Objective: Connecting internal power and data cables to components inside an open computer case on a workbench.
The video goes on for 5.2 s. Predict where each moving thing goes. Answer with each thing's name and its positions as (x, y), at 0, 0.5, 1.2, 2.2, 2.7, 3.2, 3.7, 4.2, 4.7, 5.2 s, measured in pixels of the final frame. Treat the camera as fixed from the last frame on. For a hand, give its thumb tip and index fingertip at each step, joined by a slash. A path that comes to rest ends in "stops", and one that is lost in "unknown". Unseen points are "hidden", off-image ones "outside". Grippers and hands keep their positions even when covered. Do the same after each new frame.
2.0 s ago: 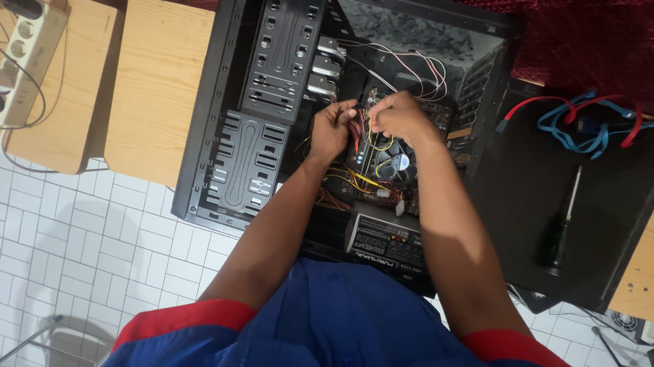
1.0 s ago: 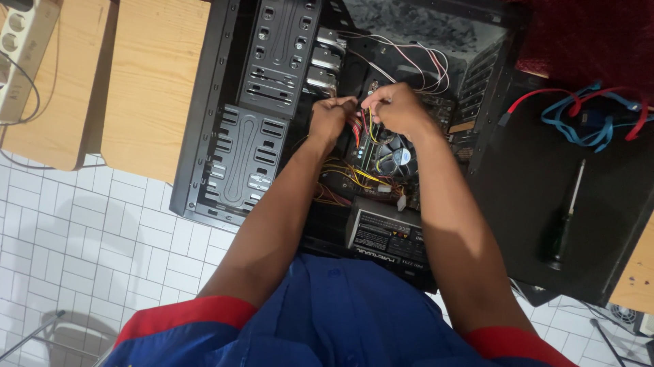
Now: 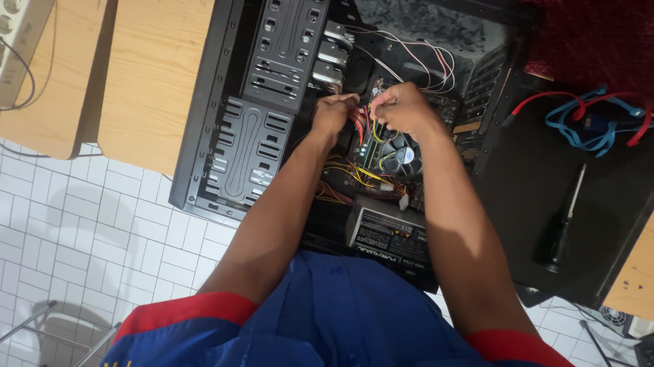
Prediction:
left hand: (360, 100)/(361, 96) (361, 101)/(362, 95) (365, 98)/(364, 95) (363, 101)/(363, 97) (361, 104)/(360, 95) (366, 102)/(364, 99) (351, 100)/(338, 98) (342, 105)/(333, 97) (349, 55)/outside (356, 88)/(309, 21)
right hand: (376, 115)/(375, 106) (372, 113)/(371, 103) (372, 108)/(379, 95) (367, 116)/(368, 114) (361, 119)/(370, 104) (380, 77)/(397, 65) (377, 88)/(380, 78) (378, 89)/(379, 80) (375, 97)/(371, 91) (372, 95)/(373, 86)

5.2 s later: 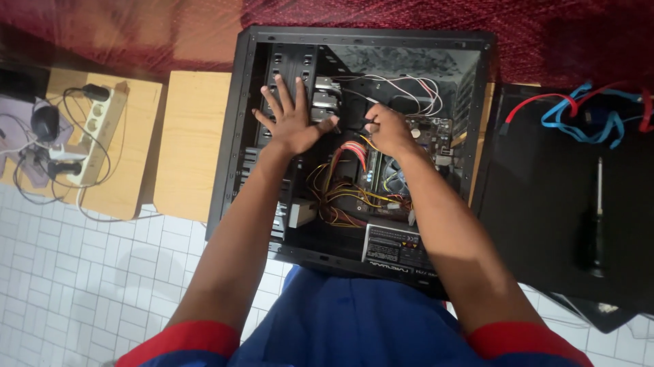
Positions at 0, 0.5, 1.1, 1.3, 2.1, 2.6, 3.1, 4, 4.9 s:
yellow and black drive power cable: (367, 141) (363, 136) (364, 135) (362, 135) (355, 130) (358, 137) stops
left hand: (341, 121)/(298, 79) (331, 115)/(298, 80) (326, 117)/(297, 81) (325, 116)/(297, 81) (324, 117)/(298, 79) stops
right hand: (367, 127)/(367, 119) (362, 134)/(371, 111) (365, 134)/(373, 106) (364, 135)/(366, 110) (353, 121)/(355, 100) (349, 128)/(358, 104) (354, 124)/(360, 101) (352, 126)/(358, 103) (348, 124)/(357, 100)

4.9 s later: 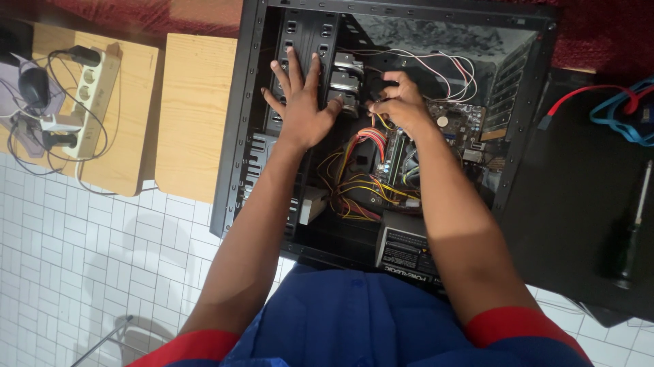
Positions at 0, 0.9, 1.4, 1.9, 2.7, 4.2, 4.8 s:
left hand: (340, 102)/(316, 55) (340, 113)/(318, 57) (331, 115)/(317, 61) (334, 117)/(315, 62) (329, 113)/(317, 61) (336, 120)/(323, 62) (334, 118)/(322, 60)
right hand: (370, 108)/(381, 79) (375, 114)/(381, 86) (369, 108)/(377, 98) (367, 111)/(371, 102) (379, 85)/(380, 81) (367, 93)/(367, 87) (369, 88)/(370, 94)

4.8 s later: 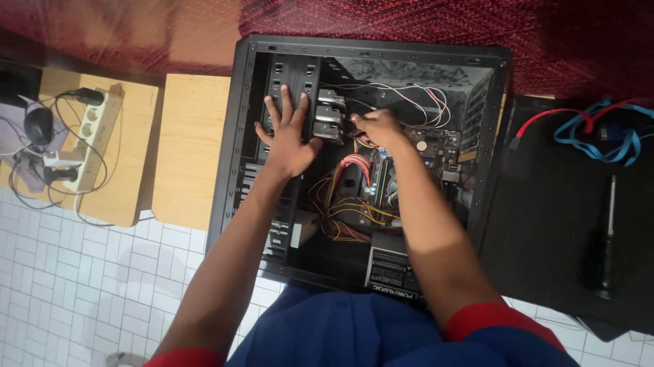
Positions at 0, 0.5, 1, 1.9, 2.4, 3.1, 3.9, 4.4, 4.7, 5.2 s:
left hand: (319, 146)/(306, 96) (318, 146)/(306, 96) (314, 143)/(303, 97) (313, 142)/(301, 98) (310, 144)/(302, 98) (310, 145)/(301, 99) (313, 138)/(302, 96) (306, 147)/(309, 117) (358, 190)/(359, 172) (354, 186)/(361, 169)
right hand: (353, 117)/(354, 122) (353, 119)/(354, 123) (387, 121)/(381, 114) (351, 115)/(359, 124) (357, 128)/(357, 130) (359, 124)/(369, 103) (359, 195)/(361, 187) (455, 268)/(480, 238) stops

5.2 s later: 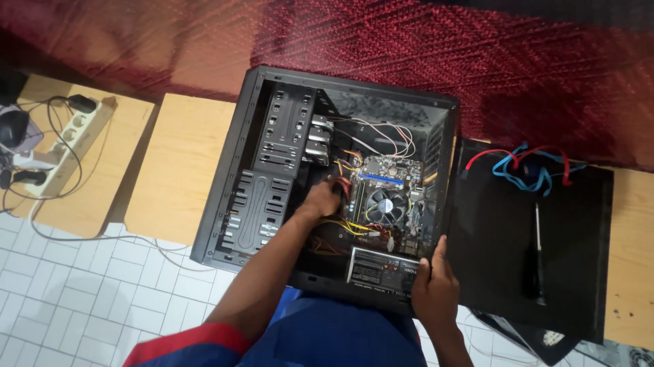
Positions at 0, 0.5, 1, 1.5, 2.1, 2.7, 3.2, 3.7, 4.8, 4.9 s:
yellow and black CPU power cable: (357, 225) (357, 225) (357, 225) (357, 225) (357, 225) (357, 225) (357, 225) (357, 225) (352, 239) (353, 240)
left hand: (337, 196)/(342, 184) (333, 186)/(328, 190) (325, 202)/(324, 200) (325, 195)/(320, 199) (319, 201)/(314, 202) (320, 197)/(315, 193) (342, 207)/(340, 207) (354, 247)/(356, 246) (339, 235)/(341, 231) (337, 237)/(340, 234)
right hand: (426, 262)/(445, 235) (426, 262)/(446, 236) (426, 261)/(442, 233) (425, 259)/(443, 231) (424, 261)/(442, 233) (425, 261)/(443, 234) (425, 259)/(441, 231) (424, 257)/(441, 230) (380, 246)/(382, 235) (378, 241)/(373, 234)

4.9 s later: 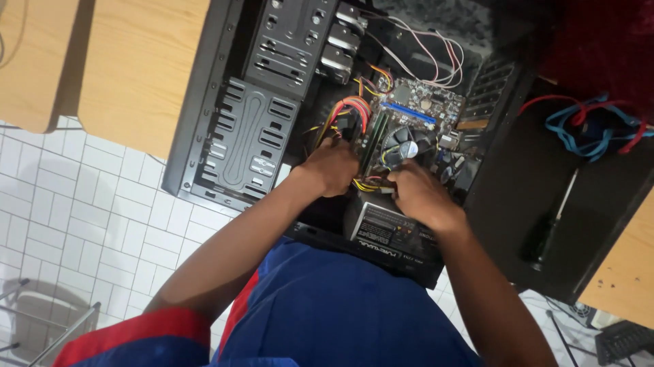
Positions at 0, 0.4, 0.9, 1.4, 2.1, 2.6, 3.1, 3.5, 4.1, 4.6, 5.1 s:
power cable with white Molex connectors: (386, 190) (377, 190) (368, 187) (371, 188) (379, 164) (319, 156) (310, 184) (321, 199) (333, 216) stops
yellow and black CPU power cable: (363, 186) (360, 187) (357, 187) (354, 187) (378, 180) (367, 173) (366, 172) (367, 171) (356, 180) (356, 183) (362, 186)
left hand: (346, 181)/(349, 176) (349, 184)/(347, 177) (352, 184)/(346, 168) (358, 189)/(343, 173) (375, 182)/(384, 154) (320, 164)/(349, 156) (313, 192)/(333, 185) (332, 211)/(336, 198) (339, 164)/(335, 161) (345, 178)/(345, 166) (337, 178)/(337, 178)
right hand: (396, 196)/(391, 186) (386, 192)/(361, 188) (369, 181)/(372, 196) (380, 197)/(363, 185) (407, 169)/(386, 145) (394, 139)/(386, 132) (382, 165)/(367, 156) (382, 170)/(368, 157) (376, 190)/(364, 188) (385, 190)/(361, 185) (384, 190)/(364, 185)

